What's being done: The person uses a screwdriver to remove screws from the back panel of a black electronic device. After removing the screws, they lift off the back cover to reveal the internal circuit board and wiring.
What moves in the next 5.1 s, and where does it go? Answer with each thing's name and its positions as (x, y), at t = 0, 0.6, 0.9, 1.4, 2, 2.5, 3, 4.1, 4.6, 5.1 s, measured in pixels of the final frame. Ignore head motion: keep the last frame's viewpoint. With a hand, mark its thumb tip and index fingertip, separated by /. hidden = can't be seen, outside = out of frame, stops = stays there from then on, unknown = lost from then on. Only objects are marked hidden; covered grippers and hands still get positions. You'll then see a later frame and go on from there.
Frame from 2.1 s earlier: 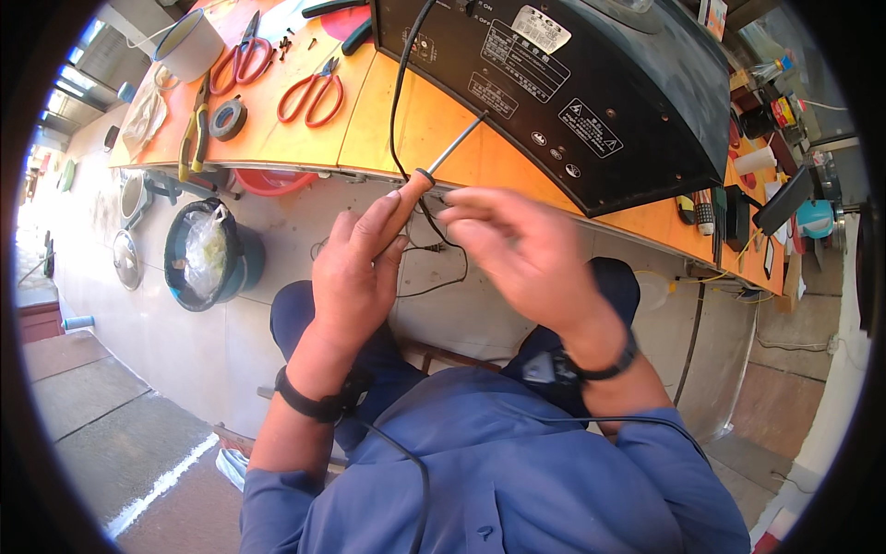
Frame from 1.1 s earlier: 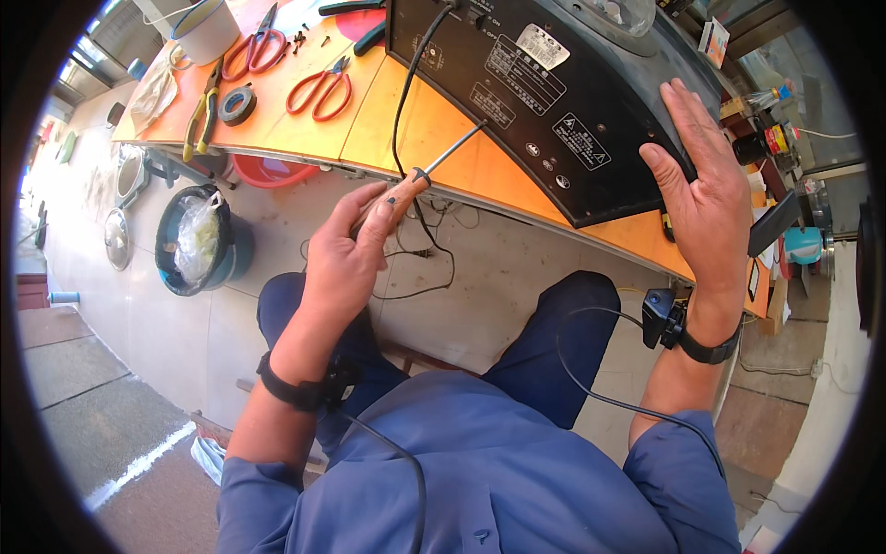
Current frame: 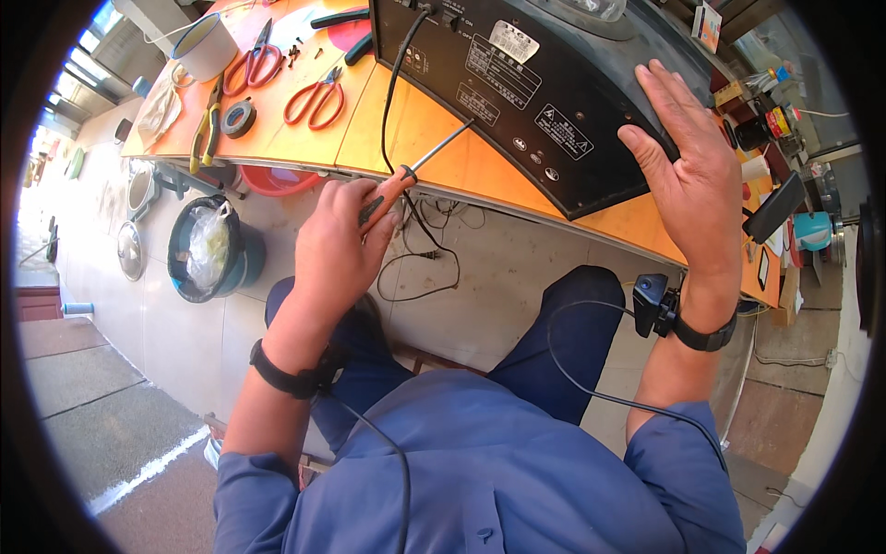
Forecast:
left hand: (395, 208)/(376, 184) (394, 207)/(377, 189) (410, 213)/(387, 188) (410, 221)/(407, 181) (398, 194)/(391, 193) (391, 215)/(380, 193) (385, 213)/(369, 194) (362, 200)/(359, 193) stops

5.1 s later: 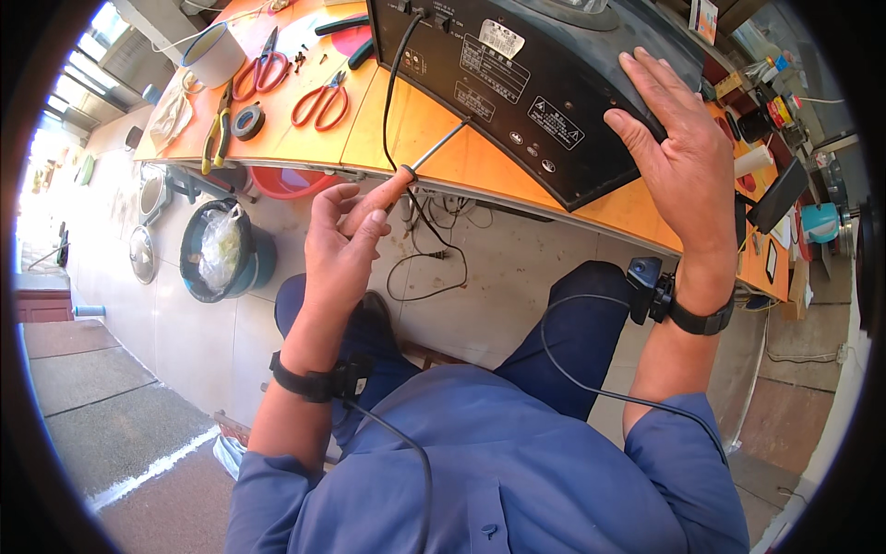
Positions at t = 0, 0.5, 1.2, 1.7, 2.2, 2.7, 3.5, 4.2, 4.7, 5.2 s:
orange-handled screwdriver: (404, 176) (404, 172) (403, 175) (404, 175) (402, 175) (401, 179) (409, 182) (293, 85) (302, 83) (300, 78)
left hand: (365, 195)/(360, 189) (372, 199)/(361, 189) (368, 197)/(361, 192) (361, 197)/(357, 190) (361, 197)/(358, 192) (367, 202)/(356, 187) (354, 202)/(384, 202) (291, 111)/(269, 102) (294, 106)/(273, 91) (423, 139)/(413, 120)

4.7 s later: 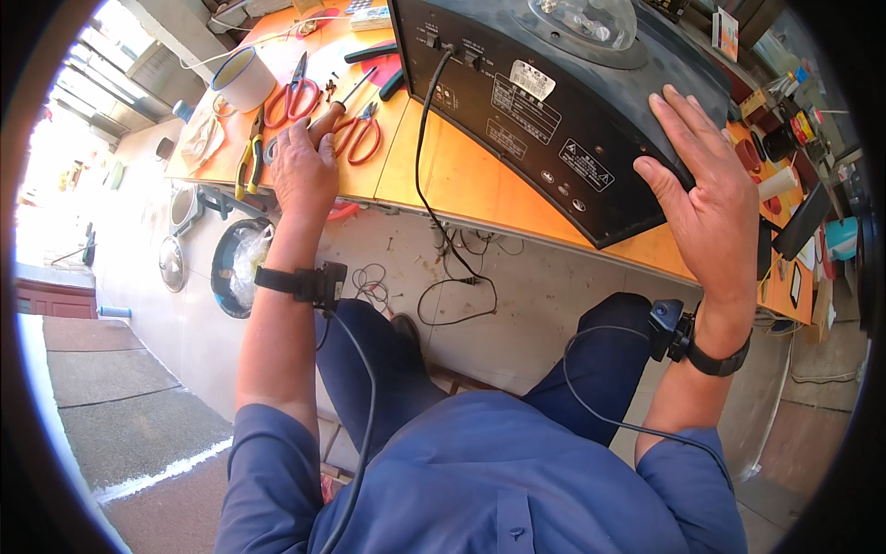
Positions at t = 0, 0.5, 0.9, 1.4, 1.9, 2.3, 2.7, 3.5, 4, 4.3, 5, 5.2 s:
small dark screw: (500, 155) (500, 155) hidden hidden hidden hidden hidden hidden hidden (354, 121) hidden hidden
left hand: (326, 135)/(305, 119) (455, 176)/(446, 157) (500, 162)/(485, 155) (500, 158)/(483, 153) (490, 159)/(481, 154) (490, 156)/(480, 153) (495, 157)/(479, 151) (497, 156)/(484, 154) (407, 166)/(399, 163) (353, 127)/(347, 124) (388, 95)/(386, 87) (428, 93)/(427, 96)
right hand: (644, 162)/(657, 103) (640, 160)/(656, 101) (636, 162)/(655, 99) (639, 160)/(655, 100) (640, 159)/(654, 97) (639, 159)/(652, 98) (639, 159)/(652, 98) (636, 161)/(652, 100) (641, 162)/(656, 103) (651, 167)/(660, 106) (695, 185)/(705, 126) (692, 184)/(701, 127)

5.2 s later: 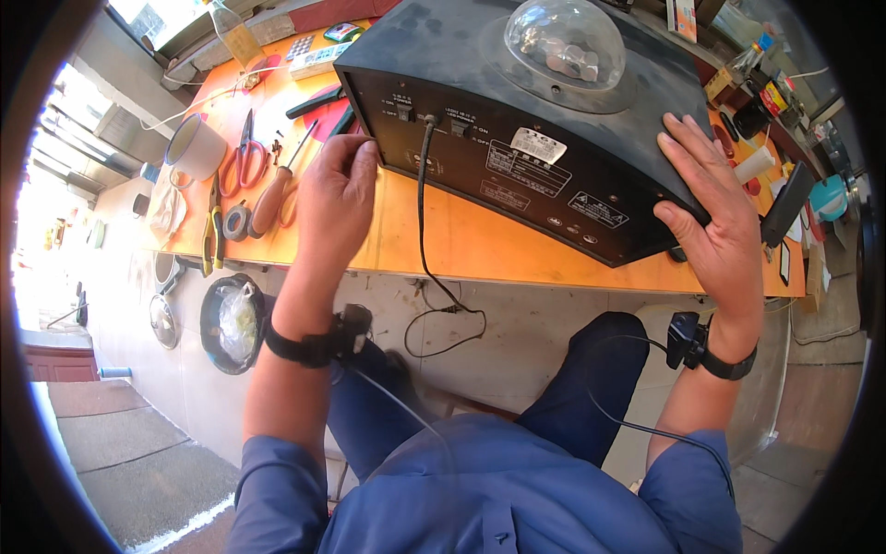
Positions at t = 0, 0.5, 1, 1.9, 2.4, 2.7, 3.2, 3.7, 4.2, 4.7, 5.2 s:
black back panel with circuitry and power cord: (516, 177) (516, 177) (518, 177) (508, 205) (506, 220) (505, 226) (503, 222) (484, 235) (492, 250) (489, 244) (489, 229)
left hand: (368, 147)/(369, 148) (436, 115)/(452, 144) (433, 120)/(445, 147) (406, 181)/(429, 206) (402, 210)/(427, 228) (404, 220)/(429, 242) (405, 226)/(427, 243) (378, 216)/(403, 233) (375, 219)/(399, 231) (372, 213)/(396, 233) (351, 209)/(378, 230)
right hand: (659, 207)/(665, 141) (659, 194)/(664, 136) (662, 188)/(664, 135) (656, 205)/(680, 149) (648, 221)/(671, 201) (653, 212)/(676, 200) (649, 216)/(669, 201) (627, 245)/(654, 236) (617, 291)/(652, 266) (627, 289)/(650, 265) (630, 288)/(663, 269)

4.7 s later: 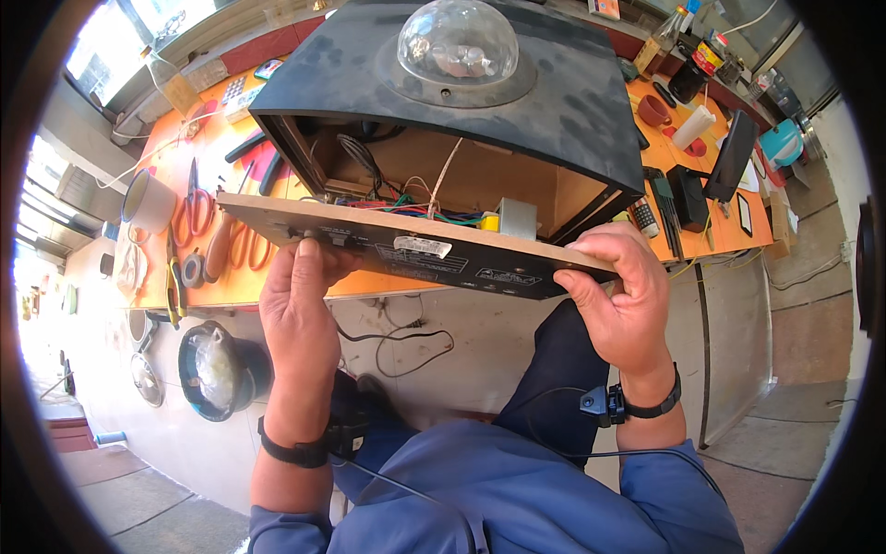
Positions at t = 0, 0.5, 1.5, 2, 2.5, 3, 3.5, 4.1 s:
black back panel with circuitry and power cord: (413, 255) (404, 241) (418, 244) (407, 253) (403, 251) (404, 248) (407, 246) (404, 233)
left hand: (302, 244)/(328, 259) (281, 244)/(309, 259) (301, 247)/(310, 213) (300, 260)/(309, 226) (305, 267)/(306, 230) (293, 254)/(290, 225) (287, 233)/(271, 211) (298, 218)/(290, 197)
right hand: (560, 274)/(577, 246) (557, 273)/(581, 248) (555, 273)/(562, 259) (547, 290)/(557, 272) (545, 289)/(575, 275) (545, 295)/(591, 250) (552, 287)/(592, 242) (571, 263)/(578, 246)

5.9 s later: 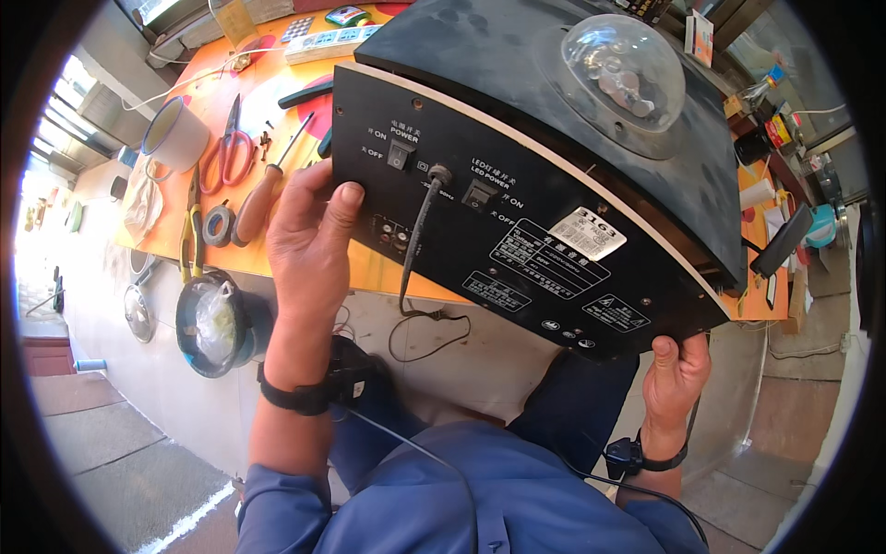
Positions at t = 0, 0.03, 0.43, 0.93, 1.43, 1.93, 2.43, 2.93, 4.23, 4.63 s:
black back panel with circuitry and power cord: (512, 235) (514, 234) (538, 235) (541, 233) (520, 225) (522, 227) (532, 237) (527, 243) (518, 252) (464, 263)
left hand: (356, 187)/(347, 160) (355, 188)/(346, 161) (344, 165)/(341, 143) (312, 161)/(324, 130) (301, 147)/(309, 114) (322, 172)/(327, 144) (359, 194)/(365, 178) (355, 193)/(360, 176) (291, 208)/(304, 178) (281, 219)/(281, 197)
right hand: (658, 339)/(663, 311) (661, 342)/(665, 311) (695, 342)/(688, 297) (707, 327)/(693, 294) (663, 318)/(649, 297) (657, 317)/(644, 291) (664, 307)/(656, 284) (673, 310)/(663, 282) (672, 328)/(666, 292) (649, 338)/(637, 311)

